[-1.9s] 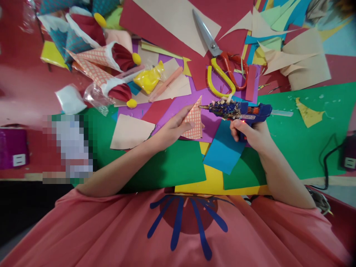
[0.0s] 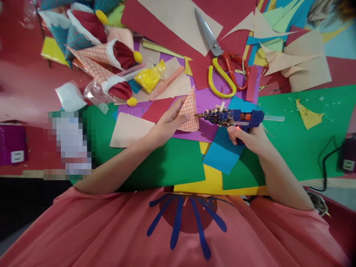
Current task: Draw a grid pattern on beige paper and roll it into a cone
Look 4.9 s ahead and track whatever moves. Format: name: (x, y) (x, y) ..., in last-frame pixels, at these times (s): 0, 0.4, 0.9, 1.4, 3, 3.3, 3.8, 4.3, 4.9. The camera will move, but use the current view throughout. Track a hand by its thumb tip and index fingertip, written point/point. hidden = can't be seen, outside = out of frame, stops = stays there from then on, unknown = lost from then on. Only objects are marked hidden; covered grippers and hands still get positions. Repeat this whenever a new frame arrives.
beige paper cone with orange grid pattern: (190, 113) (188, 111) (186, 109) (185, 107) (188, 110) (188, 113) (197, 134) stops
blue hot glue gun: (236, 119) (234, 120) (232, 121) (230, 123) (288, 140) stops
left hand: (192, 115)/(196, 95) (191, 113)/(196, 93) (189, 110)/(194, 91) (187, 109)/(190, 90) (187, 111)/(193, 100) (190, 115)/(195, 102) (196, 136)/(205, 130) (198, 138)/(209, 128) (207, 144)/(202, 137)
right hand: (224, 126)/(234, 136) (223, 128)/(234, 137) (221, 130)/(229, 136) (220, 132)/(227, 136) (282, 131)/(277, 132) (207, 118)/(208, 125) (205, 125)/(201, 120) (201, 127)/(203, 125) (198, 130)/(201, 125)

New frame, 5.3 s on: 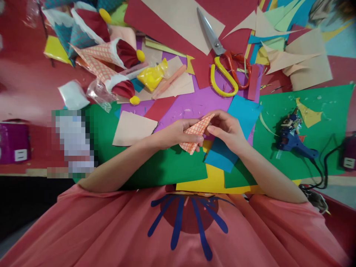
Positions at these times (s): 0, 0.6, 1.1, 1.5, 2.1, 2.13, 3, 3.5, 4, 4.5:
beige paper cone with orange grid pattern: (197, 132) (195, 123) (188, 119) (203, 128) (191, 129) (190, 128) (209, 143) (205, 142) (206, 145) (208, 142)
left hand: (209, 144)/(204, 133) (207, 126)/(199, 123) (195, 113)/(189, 107) (190, 101)/(199, 115) (198, 111)/(205, 111) (197, 110)/(204, 109) (205, 128)/(196, 133) (205, 130)/(196, 133) (199, 124)/(191, 131) (195, 123)/(189, 130)
right hand: (205, 128)/(205, 121) (205, 123)/(207, 119) (199, 131)/(199, 128) (213, 116)/(214, 117) (213, 115)/(212, 112) (212, 118)/(211, 114) (211, 126)/(213, 128) (209, 126)/(212, 131) (222, 126)/(217, 131) (217, 122)/(220, 127)

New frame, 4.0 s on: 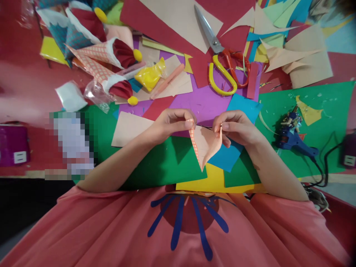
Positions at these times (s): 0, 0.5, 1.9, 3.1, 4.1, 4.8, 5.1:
beige paper cone with orange grid pattern: (205, 145) (206, 142) (202, 142) (201, 140) stops
left hand: (197, 124)/(189, 131) (194, 123)/(187, 130) (207, 129)/(192, 135) (207, 126)/(191, 133) (206, 125)/(192, 132) (200, 126)/(197, 129) (198, 124)/(196, 126)
right hand: (220, 126)/(216, 130) (215, 121)/(219, 126) (200, 126)/(205, 131) (199, 127)/(206, 133) (199, 127)/(204, 133) (195, 135)/(201, 136) (197, 130)/(202, 134)

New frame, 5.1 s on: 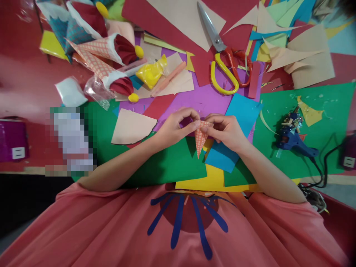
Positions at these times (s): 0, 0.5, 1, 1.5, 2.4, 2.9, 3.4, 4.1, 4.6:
beige paper cone with orange grid pattern: (200, 138) (199, 139) (199, 138) (200, 135) (210, 114) (220, 103) (215, 108) (216, 113) (215, 115)
left hand: (199, 122)/(197, 124) (198, 123)/(194, 126) (198, 123)/(194, 126) (193, 116)/(196, 125) (199, 122)/(205, 116) (192, 113)/(182, 118) (200, 122)/(201, 100) (199, 124)/(207, 117) (200, 128)/(209, 124)
right hand: (198, 129)/(203, 132) (197, 131)/(204, 135) (200, 126)/(203, 134) (204, 123)/(205, 132) (206, 117)/(213, 126) (218, 105)/(225, 116) (215, 109)/(221, 120) (210, 116)/(222, 125) (209, 116)/(220, 127)

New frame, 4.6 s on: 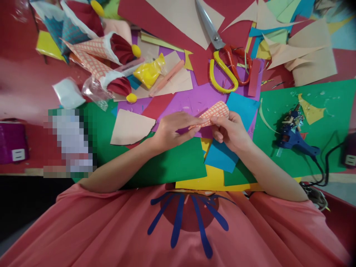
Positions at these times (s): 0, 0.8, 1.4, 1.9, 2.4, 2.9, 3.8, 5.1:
left hand: (199, 127)/(208, 123) (199, 131)/(213, 117) (199, 130)/(214, 121) (199, 133)/(207, 125) (198, 135)/(202, 132) (195, 136)/(196, 134) (200, 135)/(211, 122) (200, 129)/(199, 122)

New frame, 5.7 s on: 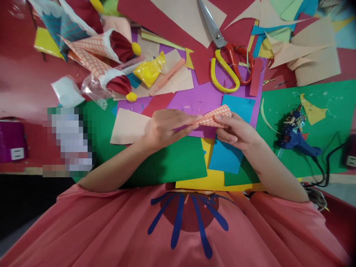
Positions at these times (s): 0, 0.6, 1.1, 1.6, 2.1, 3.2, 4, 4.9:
beige paper cone with orange grid pattern: (215, 117) (217, 114) (218, 111) (217, 114) (217, 111) (216, 129) (220, 113) (210, 123)
left hand: (198, 125)/(200, 121) (195, 117)/(201, 112) (195, 115)/(195, 119) (196, 121)/(200, 115) (192, 121)/(192, 119) (201, 129)/(205, 126) (192, 119)/(195, 117) (205, 126)/(196, 130)
right hand: (213, 117)/(221, 124) (211, 116)/(214, 123) (215, 112)/(221, 120) (215, 111)/(228, 120) (226, 98)/(230, 111) (201, 132)/(201, 127) (222, 105)/(217, 101) (201, 124)/(206, 107)

